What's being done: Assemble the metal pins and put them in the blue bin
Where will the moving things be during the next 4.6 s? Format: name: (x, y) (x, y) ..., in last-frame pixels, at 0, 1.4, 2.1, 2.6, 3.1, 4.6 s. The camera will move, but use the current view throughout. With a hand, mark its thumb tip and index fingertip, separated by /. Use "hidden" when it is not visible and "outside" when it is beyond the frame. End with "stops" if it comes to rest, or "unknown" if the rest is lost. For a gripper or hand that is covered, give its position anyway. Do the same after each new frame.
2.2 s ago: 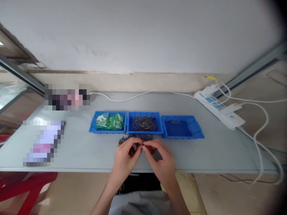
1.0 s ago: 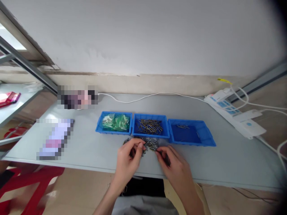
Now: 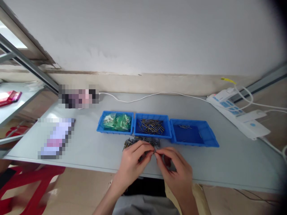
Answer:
left hand: (151, 152)/(156, 152) (147, 150)/(150, 150) (147, 149)/(150, 150) (148, 150)/(151, 150) (140, 144)/(142, 144) (147, 150)/(150, 149)
right hand: (158, 153)/(156, 154) (159, 154)/(156, 154) (156, 153)/(154, 151) (155, 153)/(153, 152) (158, 147)/(155, 143) (156, 152)/(152, 150)

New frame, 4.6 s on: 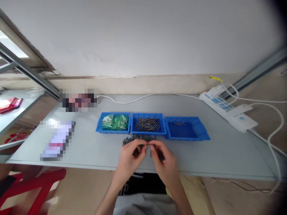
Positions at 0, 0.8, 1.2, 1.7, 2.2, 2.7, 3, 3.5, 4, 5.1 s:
dark metal pin: (148, 145) (148, 146) (148, 146) (148, 144) (147, 144) (146, 146) (148, 136) hidden hidden hidden
left hand: (143, 146)/(147, 146) (143, 147)/(145, 150) (144, 147)/(145, 150) (144, 146)/(146, 147) (144, 146)/(146, 148) (143, 146)/(144, 147) (141, 142)/(141, 141) (135, 140)/(137, 140) (137, 140)/(140, 141) (144, 146)/(148, 147)
right hand: (152, 147)/(149, 146) (151, 147)/(147, 145) (151, 147)/(147, 145) (151, 147)/(147, 145) (151, 147)/(147, 145) (149, 148)/(147, 145) (151, 136)/(148, 134) (156, 146)/(153, 142) (154, 144)/(153, 145) (151, 152)/(148, 146)

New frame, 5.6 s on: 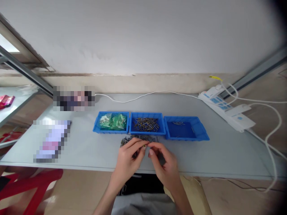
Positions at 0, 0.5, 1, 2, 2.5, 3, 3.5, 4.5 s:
left hand: (144, 146)/(150, 144) (143, 147)/(151, 144) (144, 147)/(151, 144) (145, 147)/(151, 146) (132, 142)/(138, 140) (135, 141)/(139, 140) (145, 148)/(150, 145) (145, 148)/(150, 146)
right hand: (151, 151)/(148, 148) (152, 150)/(148, 147) (152, 150)/(149, 148) (149, 150)/(147, 146) (157, 131)/(154, 126) (153, 144)/(152, 147) (150, 147)/(149, 146) (152, 150)/(149, 146)

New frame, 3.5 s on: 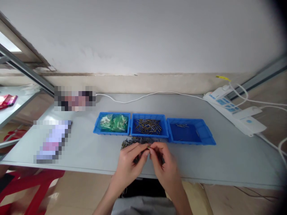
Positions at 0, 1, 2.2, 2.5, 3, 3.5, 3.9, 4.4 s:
left hand: (147, 152)/(152, 148) (146, 151)/(152, 150) (146, 150)/(152, 149) (145, 150)/(151, 148) (139, 145)/(144, 144) (140, 145)/(145, 144) (141, 146)/(147, 145) (146, 151)/(151, 153)
right hand: (152, 151)/(151, 150) (154, 154)/(151, 150) (153, 153)/(151, 150) (150, 149)/(146, 148) (152, 148)/(150, 142) (153, 146)/(153, 148) (156, 146)/(155, 148) (151, 152)/(150, 153)

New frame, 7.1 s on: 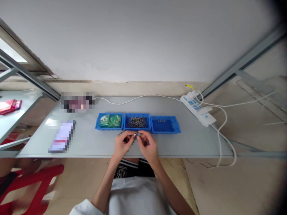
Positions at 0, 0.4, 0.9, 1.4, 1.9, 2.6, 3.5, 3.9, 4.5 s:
dark metal pin: hidden hidden hidden hidden hidden hidden (144, 138) (144, 139) (149, 141)
left hand: (135, 135)/(136, 135) (132, 134)/(134, 131) (128, 132)/(131, 133) (135, 136)/(139, 134) (136, 137)/(138, 138) (136, 137)/(137, 138) (130, 133)/(134, 135) (134, 134)/(136, 135) (133, 133)/(135, 135)
right hand: (139, 137)/(138, 133) (148, 132)/(147, 131) (142, 139)/(142, 138) (141, 137)/(142, 139) (140, 137)/(138, 136) (138, 139)/(136, 137) (145, 138)/(146, 140) (145, 139)/(145, 141) (149, 140)/(147, 137)

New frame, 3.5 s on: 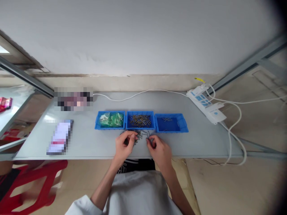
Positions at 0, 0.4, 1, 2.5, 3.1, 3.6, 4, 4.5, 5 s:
dark metal pin: (148, 137) (147, 138) (153, 140) (141, 135) (144, 134) (167, 121) stops
dark metal pin: hidden hidden (153, 137) (153, 137) (153, 137) (153, 137) (151, 138) (147, 139) (146, 138)
left hand: (134, 134)/(137, 136) (137, 135)/(140, 136) (136, 134)/(139, 136) (139, 136)/(139, 137) (139, 137)/(140, 135) (136, 135)/(139, 134) stops
right hand: (149, 139)/(150, 140) (149, 139)/(149, 141) (154, 141)/(152, 136) (143, 140)/(140, 135) (148, 136)/(146, 135) (161, 136)/(161, 135) (155, 138)/(154, 137) (150, 139)/(148, 140) (148, 137)/(148, 139)

